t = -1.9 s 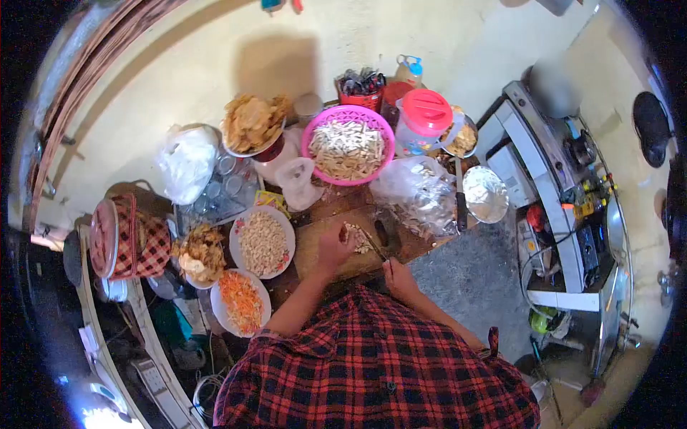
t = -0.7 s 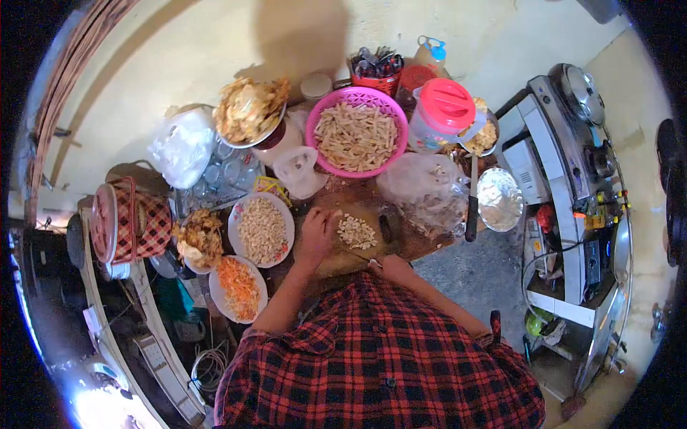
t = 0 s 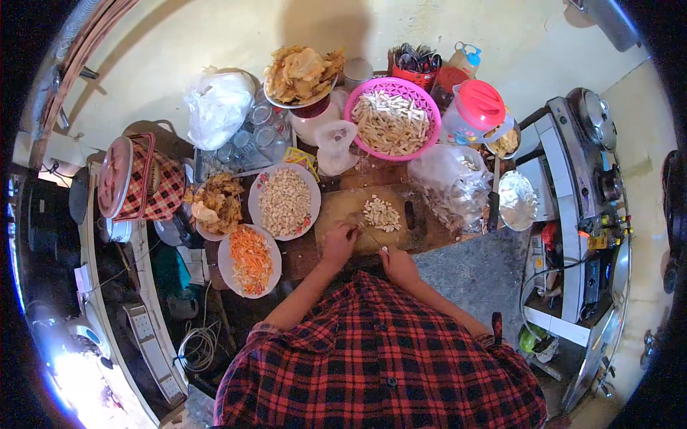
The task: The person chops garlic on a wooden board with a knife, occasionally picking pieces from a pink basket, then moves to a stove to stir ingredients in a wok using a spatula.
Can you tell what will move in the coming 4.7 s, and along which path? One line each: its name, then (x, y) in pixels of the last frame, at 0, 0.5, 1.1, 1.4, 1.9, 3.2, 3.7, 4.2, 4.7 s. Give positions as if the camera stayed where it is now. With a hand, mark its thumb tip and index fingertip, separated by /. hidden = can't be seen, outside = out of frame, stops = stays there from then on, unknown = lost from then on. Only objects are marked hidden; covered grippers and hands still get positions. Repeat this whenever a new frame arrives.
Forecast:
kitchen knife with pale handle: (377, 242) (374, 242) (371, 239) (372, 239) (369, 241) (379, 243) (409, 239) (420, 224) (427, 218)
left hand: (356, 230)/(354, 227) (355, 231)/(353, 228) (355, 230)/(353, 227) (355, 233)/(354, 228) (351, 235)/(351, 231) (352, 239)/(351, 231) (390, 238)/(373, 202) (402, 182)/(394, 171) (411, 135)/(410, 128)
right hand: (381, 252)/(389, 251) (378, 253)/(387, 255) (374, 250)/(384, 253) (374, 248)/(383, 251) (371, 251)/(381, 250) (381, 253)/(388, 256) (413, 251)/(416, 253) (425, 236)/(429, 241) (434, 228)/(438, 234)

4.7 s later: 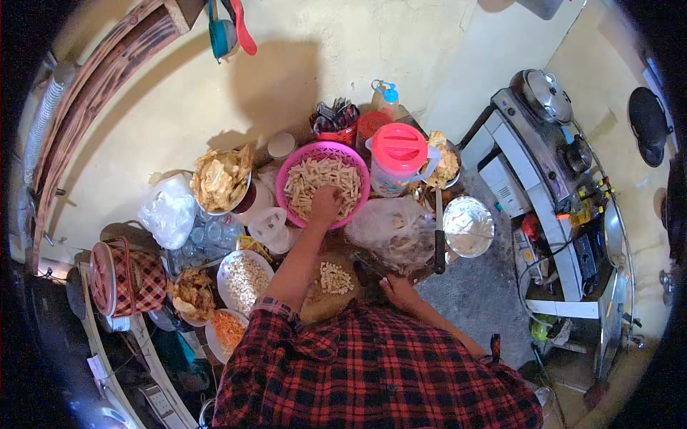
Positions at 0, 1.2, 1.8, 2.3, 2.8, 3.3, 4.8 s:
kitchen knife with pale handle: (375, 273) (329, 310) (326, 312) (324, 313) (323, 314) (322, 315) (319, 319)
pale garlic strip: (334, 194) (310, 301) (308, 302) (307, 304) (306, 305) (304, 307) hidden
left hand: (340, 199)/(338, 193) (307, 307)/(305, 304) (308, 306)/(304, 303) (308, 308)/(304, 304) (305, 310)/(301, 305) stops
right hand: (382, 282)/(390, 284) (340, 317)/(350, 316) (335, 318)/(344, 312) (333, 319)/(343, 316) (333, 319)/(342, 317) stops

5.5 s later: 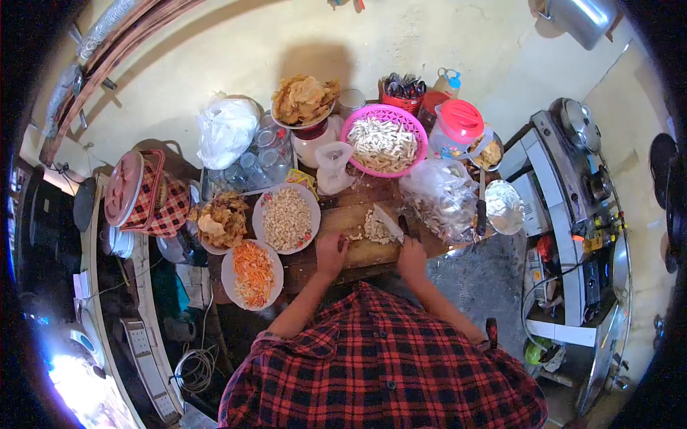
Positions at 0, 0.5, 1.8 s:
kitchen knife with pale handle: (393, 227) (415, 223) hidden
left hand: (347, 242)/(343, 237) (407, 242)/(407, 230) (520, 260)/(515, 255)
right hand: (401, 247)/(405, 239) (437, 260)/(442, 246) (541, 344)/(540, 344)

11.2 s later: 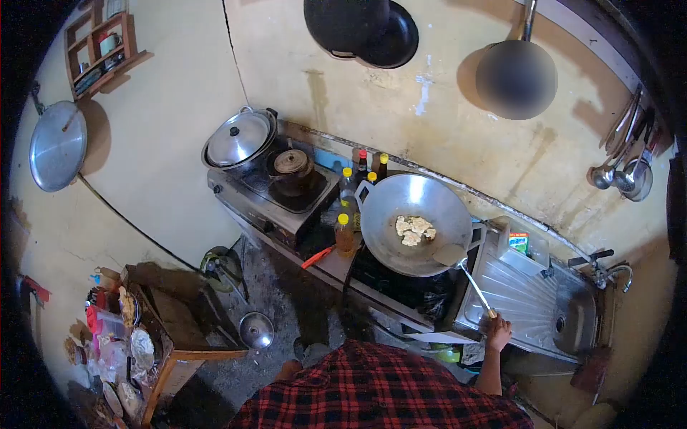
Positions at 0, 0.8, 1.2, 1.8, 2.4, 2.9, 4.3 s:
kitchen knife with pale handle: hidden hidden hidden hidden (120, 388) (120, 385) (122, 407)
right hand: (494, 322)/(499, 315) (396, 379)/(407, 378) (305, 385)/(311, 377) outside (184, 416)/(185, 412) (131, 392)/(126, 384) (126, 409)/(131, 408)

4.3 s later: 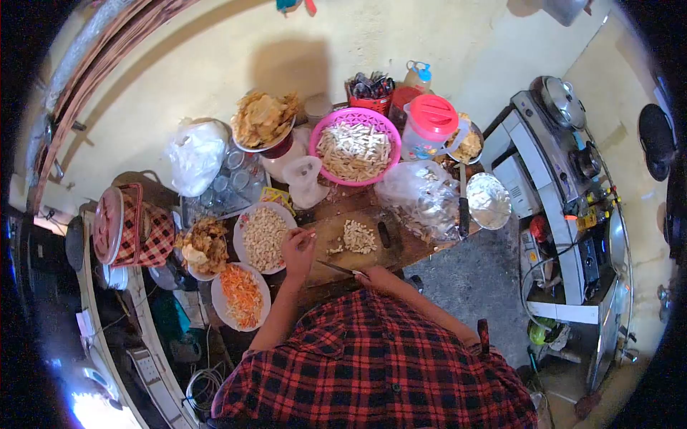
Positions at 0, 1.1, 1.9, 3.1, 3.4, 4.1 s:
pale garlic strip: (311, 236) (334, 265) (330, 264) (328, 269) stops
left hand: (313, 237)/(310, 230) (333, 269)/(329, 266) stops
right hand: (356, 275)/(360, 272) (368, 286)/(376, 284) (361, 285)/(368, 281) (351, 284)/(359, 281) stops

